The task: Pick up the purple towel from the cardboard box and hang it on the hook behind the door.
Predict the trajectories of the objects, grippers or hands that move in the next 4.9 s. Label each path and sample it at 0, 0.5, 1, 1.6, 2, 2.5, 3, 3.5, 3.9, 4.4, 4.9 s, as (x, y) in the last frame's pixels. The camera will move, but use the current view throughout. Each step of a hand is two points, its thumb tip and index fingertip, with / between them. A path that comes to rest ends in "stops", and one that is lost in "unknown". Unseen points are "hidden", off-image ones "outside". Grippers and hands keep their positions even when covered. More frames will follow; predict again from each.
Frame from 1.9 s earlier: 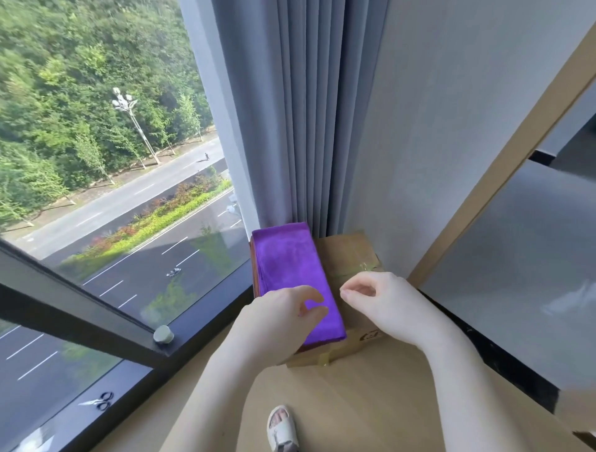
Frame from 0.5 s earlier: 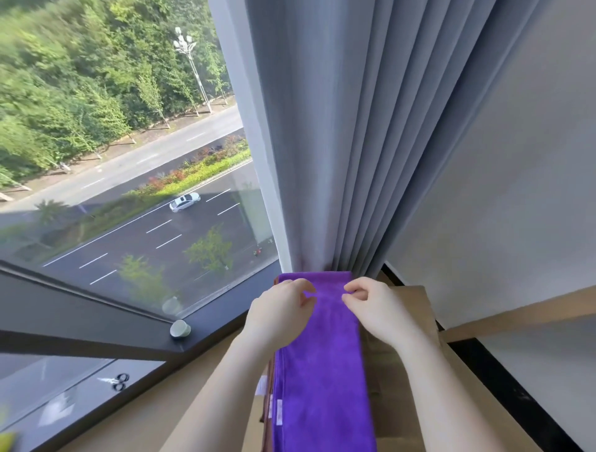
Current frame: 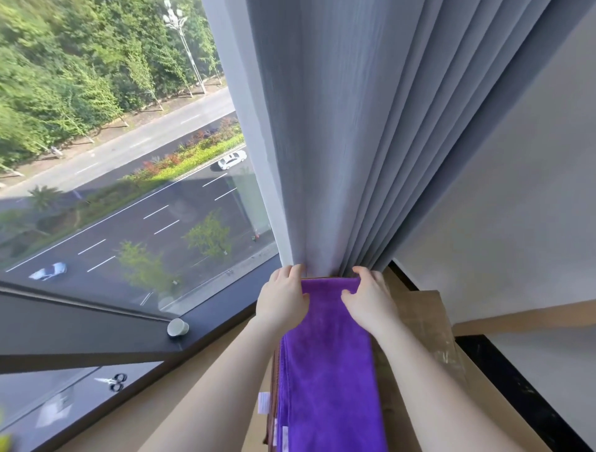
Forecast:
purple towel: (330, 373) (330, 373) (330, 374) (336, 404) (365, 436) outside hidden hidden hidden hidden hidden
left hand: (304, 291)/(302, 267) (299, 295)/(299, 280) (303, 304)/(302, 299) (307, 306)/(319, 315) (348, 317)/(348, 338) outside unknown
right hand: (346, 289)/(354, 267) (350, 292)/(351, 279) (352, 295)/(353, 288) (373, 321)/(375, 333) (463, 369)/(454, 367) outside unknown

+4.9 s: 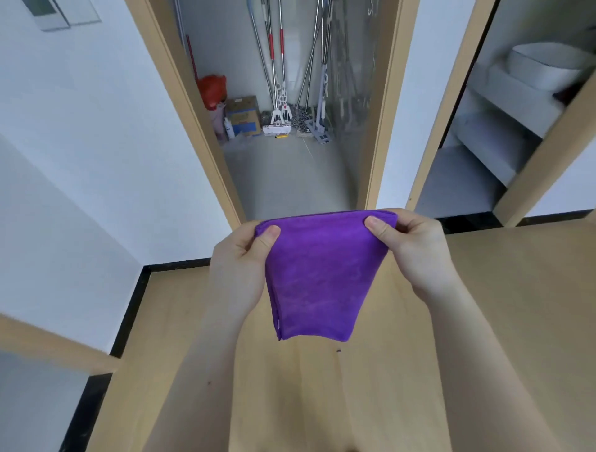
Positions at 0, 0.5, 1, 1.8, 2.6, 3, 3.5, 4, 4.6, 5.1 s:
purple towel: (320, 275) (373, 232) (412, 184) (591, 159) outside outside outside outside outside outside
left hand: (268, 223)/(283, 226) (340, 179)/(350, 184) (390, 139)/(397, 144) (573, 106)/(585, 112) outside outside outside outside outside outside
right hand: (371, 218)/(365, 217) (431, 192)/(425, 190) (480, 162)/(476, 159) outside outside outside outside outside outside outside

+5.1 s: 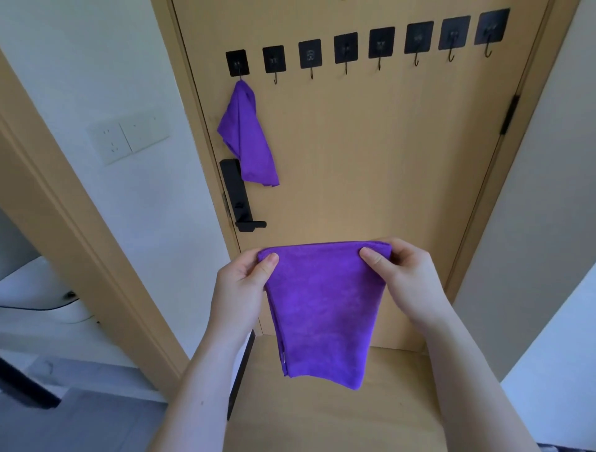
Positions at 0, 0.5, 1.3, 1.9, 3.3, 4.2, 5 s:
purple towel: (324, 312) (308, 278) (319, 208) (299, 186) (280, 118) (281, 119) (275, 127)
left hand: (270, 253)/(281, 256) (261, 224)/(271, 223) (275, 175)/(280, 172) (261, 162)/(271, 155) (285, 85)/(285, 87) (267, 77)/(274, 74) (269, 89)/(272, 89)
right hand: (365, 250)/(362, 249) (342, 216)/(338, 216) (331, 165)/(329, 167) (304, 149)/(304, 152) (292, 78)/(288, 88) (289, 63)/(289, 69) (285, 90)/(282, 91)

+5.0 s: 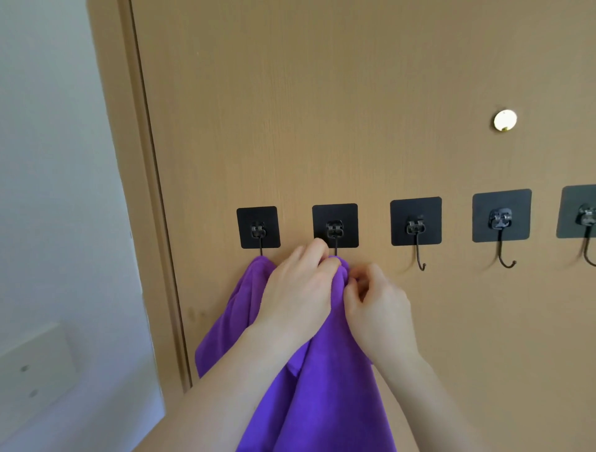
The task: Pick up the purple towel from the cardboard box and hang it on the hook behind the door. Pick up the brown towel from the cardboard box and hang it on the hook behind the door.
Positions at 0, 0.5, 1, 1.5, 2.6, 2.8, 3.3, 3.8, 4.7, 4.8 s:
purple towel: (335, 373) (336, 379) (336, 384) (330, 385) (332, 361) (332, 362) (330, 359) (330, 357) (334, 375) (334, 375)
left hand: (319, 278)/(326, 279) (343, 276)/(344, 274) (340, 266)/(344, 273) (341, 267)/(346, 270) (341, 266)/(345, 269) (341, 265)/(346, 270) (341, 269)/(341, 269) (339, 272)/(341, 270) (285, 342)/(289, 337) (265, 365)/(271, 368)
right hand: (354, 281)/(348, 282) (363, 289)/(349, 287) (329, 304)/(311, 299) (324, 327)/(310, 321) (332, 403)/(312, 395) (333, 403)/(312, 394) (338, 416)/(317, 408) (349, 448)/(331, 438) (305, 405)/(297, 417) (291, 409)/(282, 419)

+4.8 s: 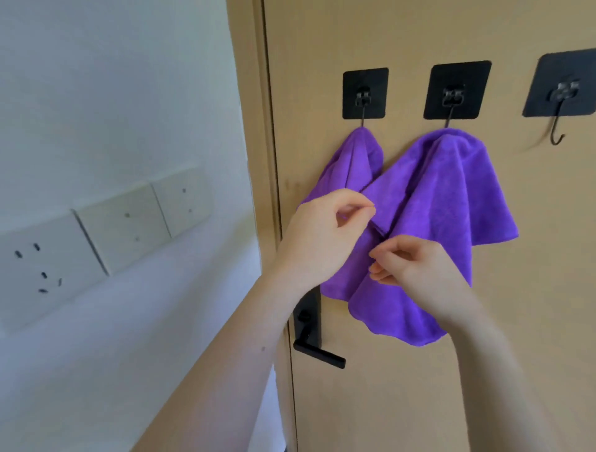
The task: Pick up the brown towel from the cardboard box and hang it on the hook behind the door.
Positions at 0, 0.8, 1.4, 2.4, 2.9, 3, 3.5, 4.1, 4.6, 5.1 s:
left hand: (369, 210)/(374, 213) (164, 408)/(182, 401) unknown
right hand: (380, 255)/(372, 260) (231, 357)/(226, 366) unknown

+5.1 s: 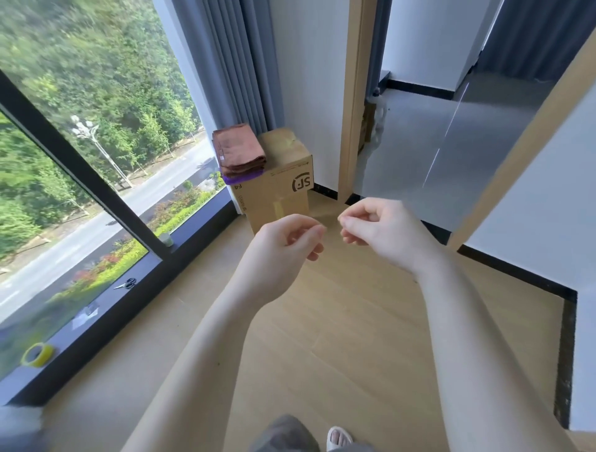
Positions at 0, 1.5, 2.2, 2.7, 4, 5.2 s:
brown towel: (238, 147) (238, 147) (238, 147) (238, 147) (245, 162) (238, 138)
left hand: (317, 226)/(327, 232) (230, 101)/(234, 104) (239, 86)/(243, 88) (226, 101)/(228, 103) (221, 130)/(220, 129) (215, 102)/(219, 104)
right hand: (343, 218)/(339, 224) (236, 103)/(235, 106) (243, 84)/(243, 87) (234, 98)/(234, 99) (242, 124)/(244, 124) (242, 100)/(243, 100)

